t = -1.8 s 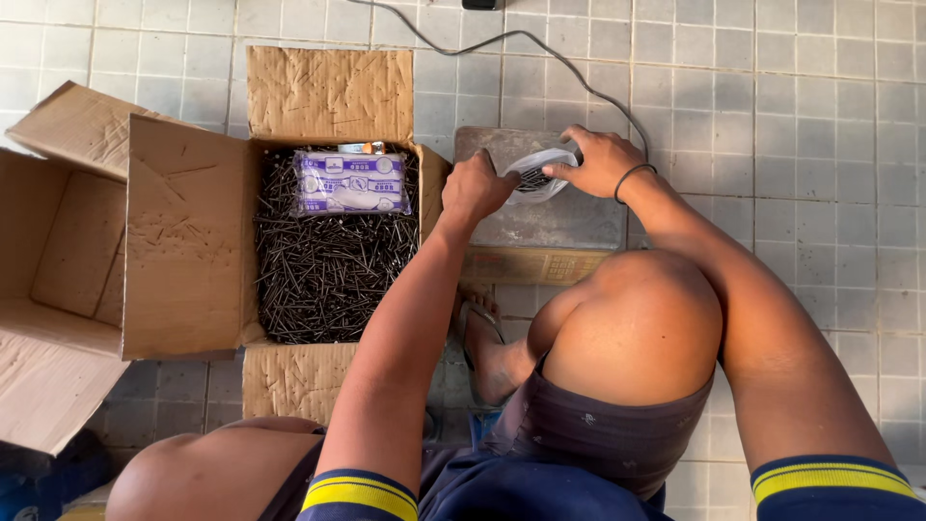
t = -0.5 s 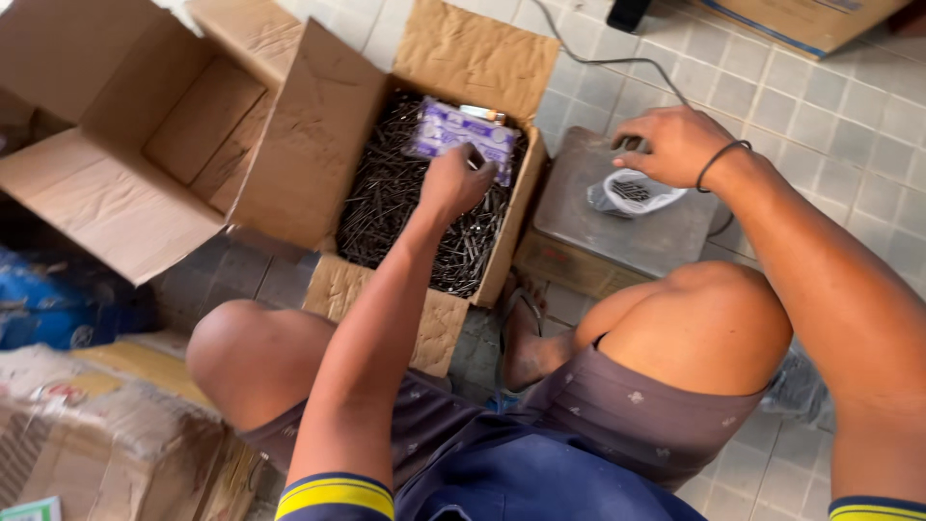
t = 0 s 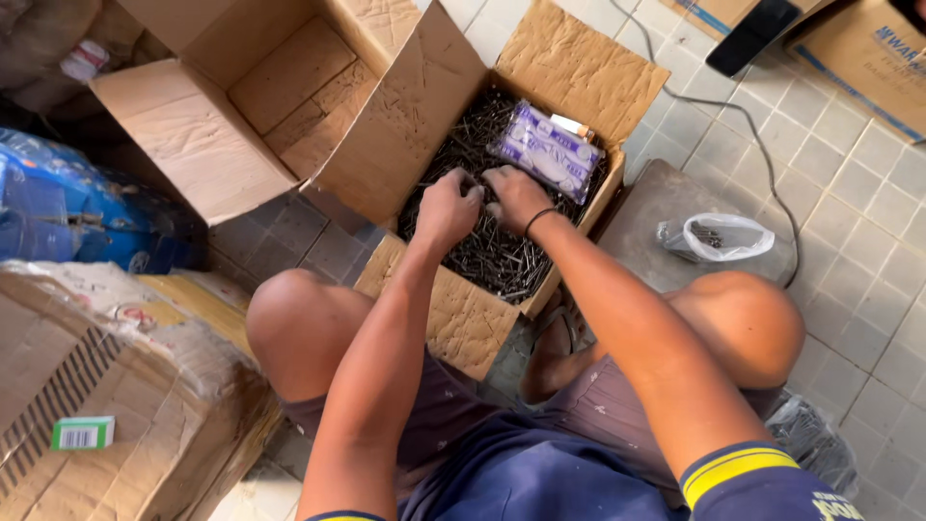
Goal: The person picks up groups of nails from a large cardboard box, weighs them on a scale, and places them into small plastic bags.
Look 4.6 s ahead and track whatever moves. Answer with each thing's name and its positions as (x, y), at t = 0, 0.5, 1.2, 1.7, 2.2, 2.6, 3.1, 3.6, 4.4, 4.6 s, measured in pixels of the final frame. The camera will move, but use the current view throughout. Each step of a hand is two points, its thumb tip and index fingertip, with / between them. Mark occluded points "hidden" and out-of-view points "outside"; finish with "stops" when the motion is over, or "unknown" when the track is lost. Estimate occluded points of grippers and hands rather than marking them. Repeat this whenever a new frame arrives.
left hand: (474, 187)/(474, 191) (463, 172)/(462, 176) (461, 173)/(455, 176) (448, 145)/(446, 159) (451, 143)/(472, 159) (448, 134)/(467, 154) (480, 153)/(493, 164) (473, 147)/(476, 157) (486, 168)/(489, 169) (487, 172)/(492, 172)
right hand: (487, 208)/(485, 176) (468, 199)/(482, 173) (474, 197)/(482, 195) (479, 203)/(489, 220) (466, 211)/(470, 213) (462, 176)/(457, 208) (453, 208)/(452, 208) (461, 204)/(457, 202) (496, 198)/(491, 195) (497, 190)/(495, 183)

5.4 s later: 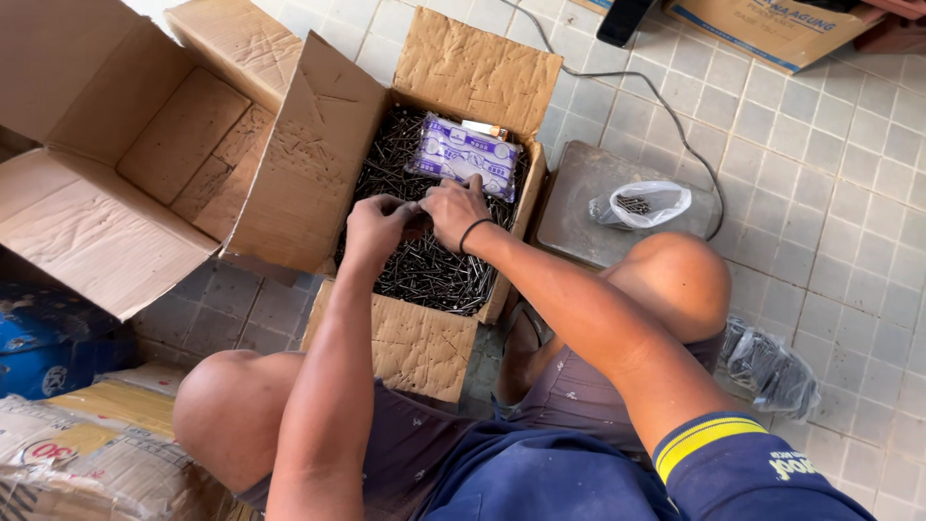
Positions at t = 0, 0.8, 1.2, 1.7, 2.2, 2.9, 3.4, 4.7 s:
bunch of dark nails: (414, 214) (643, 197) (637, 196) (636, 196) (637, 194) hidden hidden hidden
left hand: (418, 204)/(418, 208) (488, 214)/(488, 217) (489, 217)/(488, 220) (487, 213)/(486, 215) (480, 210)/(484, 211) (475, 203)/(476, 203) (406, 204)/(409, 201) (391, 196)/(397, 194)
right hand: (438, 213)/(426, 215) (644, 207)/(647, 202) (644, 196)/(652, 192) (642, 198)/(649, 196) (646, 202)/(650, 198) (546, 192)/(547, 184) (453, 220)/(450, 199) (415, 207)/(421, 207)

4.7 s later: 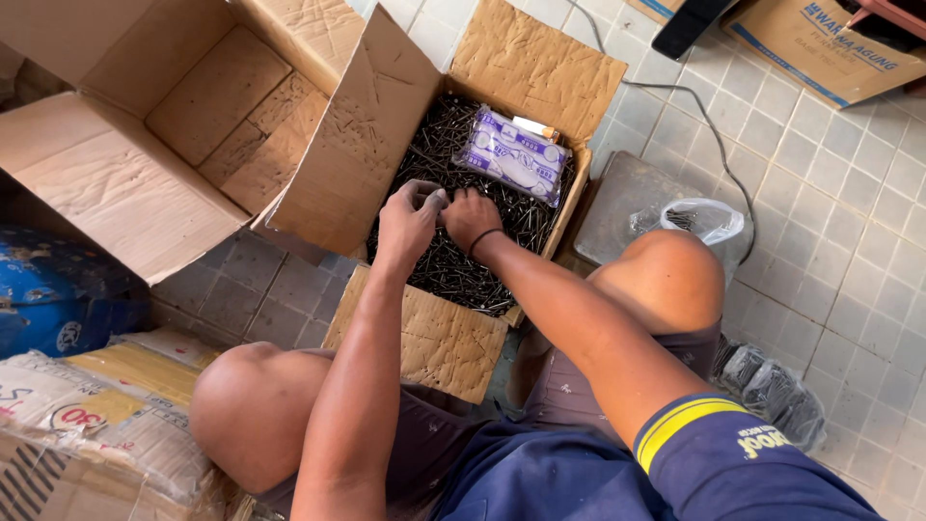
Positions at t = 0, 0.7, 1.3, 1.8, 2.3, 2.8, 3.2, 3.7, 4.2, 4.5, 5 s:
bunch of dark nails: hidden (449, 194) (436, 214) (443, 205) (428, 202) (444, 178) (446, 178) (431, 193) (433, 193) (422, 199) (410, 206)
left hand: (435, 191)/(440, 189) (420, 187)/(424, 186) (437, 182)/(458, 206) (440, 189)/(453, 210) (416, 174)/(432, 190) (435, 176)/(443, 174) (455, 191)/(451, 184) (406, 169)/(409, 137) (422, 165)/(422, 149) (401, 183)/(432, 186) (406, 177)/(420, 190)
right hand: (446, 202)/(452, 202) (455, 202)/(451, 192) (435, 219)/(433, 205) (444, 202)/(434, 184) (436, 194)/(424, 153) (445, 199)/(451, 166) (442, 184)/(449, 172) (427, 186)/(427, 194) (420, 195)/(418, 201) (422, 169)/(426, 165) (405, 207)/(403, 200)

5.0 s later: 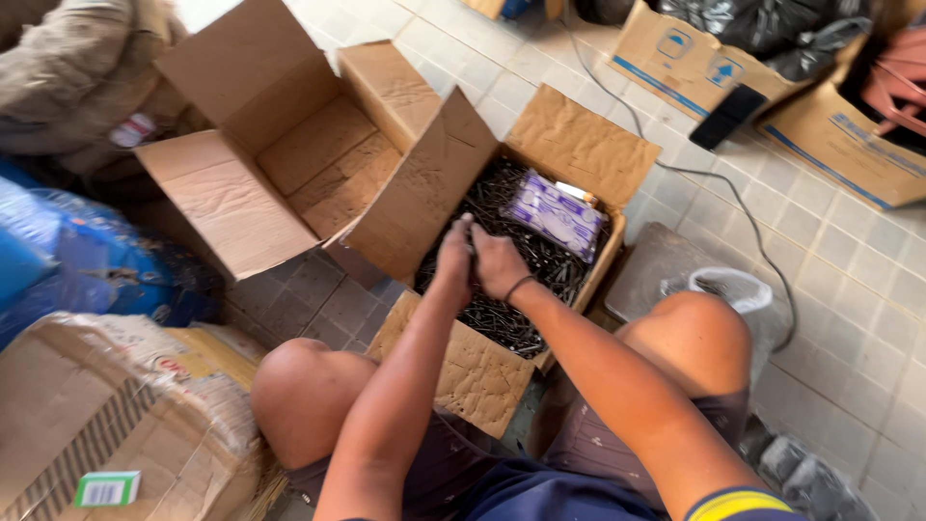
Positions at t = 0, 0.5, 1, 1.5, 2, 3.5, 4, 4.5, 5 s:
bunch of dark nails: (472, 245) (477, 239) (491, 225) (677, 250) (716, 277) hidden hidden hidden hidden
left hand: (472, 220)/(481, 235) (466, 214)/(483, 229) (482, 201)/(503, 205) (525, 210)/(549, 229) (534, 219)/(544, 234) (547, 231)/(546, 237) (484, 205)/(488, 209) (479, 206)/(482, 210) (478, 207)/(481, 211)
right hand: (468, 243)/(467, 238) (494, 240)/(481, 226) (493, 230)/(485, 223) (675, 261)/(683, 256) (711, 281)/(721, 270) (686, 232)/(690, 229) (529, 281)/(524, 262) (477, 293)/(475, 265) (463, 267)/(485, 251)

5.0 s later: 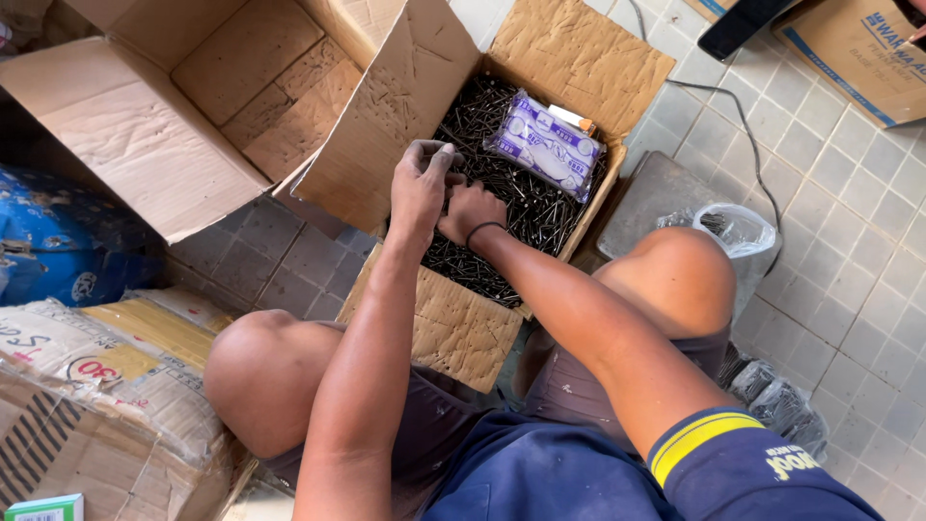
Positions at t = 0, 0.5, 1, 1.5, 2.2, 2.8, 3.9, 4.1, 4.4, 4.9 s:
bunch of dark nails: hidden hidden hidden (473, 174) (449, 173) (457, 177) (520, 181) (509, 192) (511, 190) (594, 192)
left hand: (451, 147)/(455, 150) (456, 148)/(457, 150) (455, 151)/(456, 153) (443, 143)/(443, 159) (415, 149)/(444, 149) (440, 151)/(456, 147) (519, 175)/(523, 167) (505, 178)/(508, 172) (509, 179)/(511, 173) (528, 172)/(533, 177)
right hand: (436, 212)/(460, 191) (441, 198)/(447, 217) (448, 207)/(456, 219) (478, 185)/(481, 192) (470, 163)/(467, 158) (456, 190)/(459, 171) (527, 189)/(520, 190) (512, 196)/(509, 191) (525, 202)/(521, 205) (605, 207)/(610, 199)

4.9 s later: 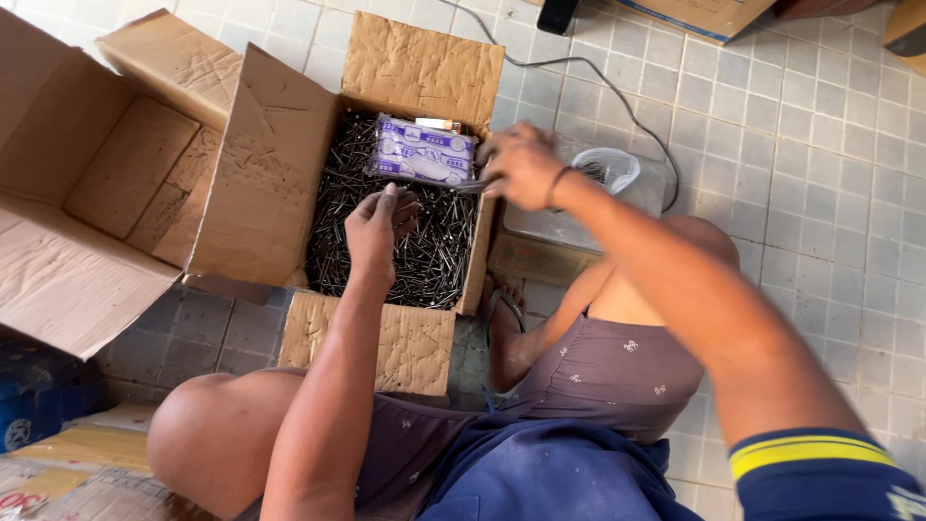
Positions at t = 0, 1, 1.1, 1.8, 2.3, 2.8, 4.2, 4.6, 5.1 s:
bunch of dark nails: (469, 185) (592, 170) (592, 168) hidden hidden hidden hidden hidden hidden
bunch of dark nails: hidden hidden hidden hidden hidden hidden (343, 217) (362, 215) (377, 203)
left hand: (392, 188)/(404, 191) (401, 190)/(408, 187) (399, 189)/(407, 186) (368, 186)/(375, 182) (328, 195)/(335, 191) (324, 193)/(333, 188) (308, 200)/(326, 200) (346, 207)/(357, 211) (365, 195)/(366, 196)
right hand: (483, 195)/(485, 187) (601, 172)/(600, 165) (600, 169)/(600, 164) (445, 184)/(452, 176) (391, 245)/(376, 241) (378, 253)/(369, 250) (344, 226)/(338, 207) (366, 212)/(362, 217) (385, 202)/(381, 194)

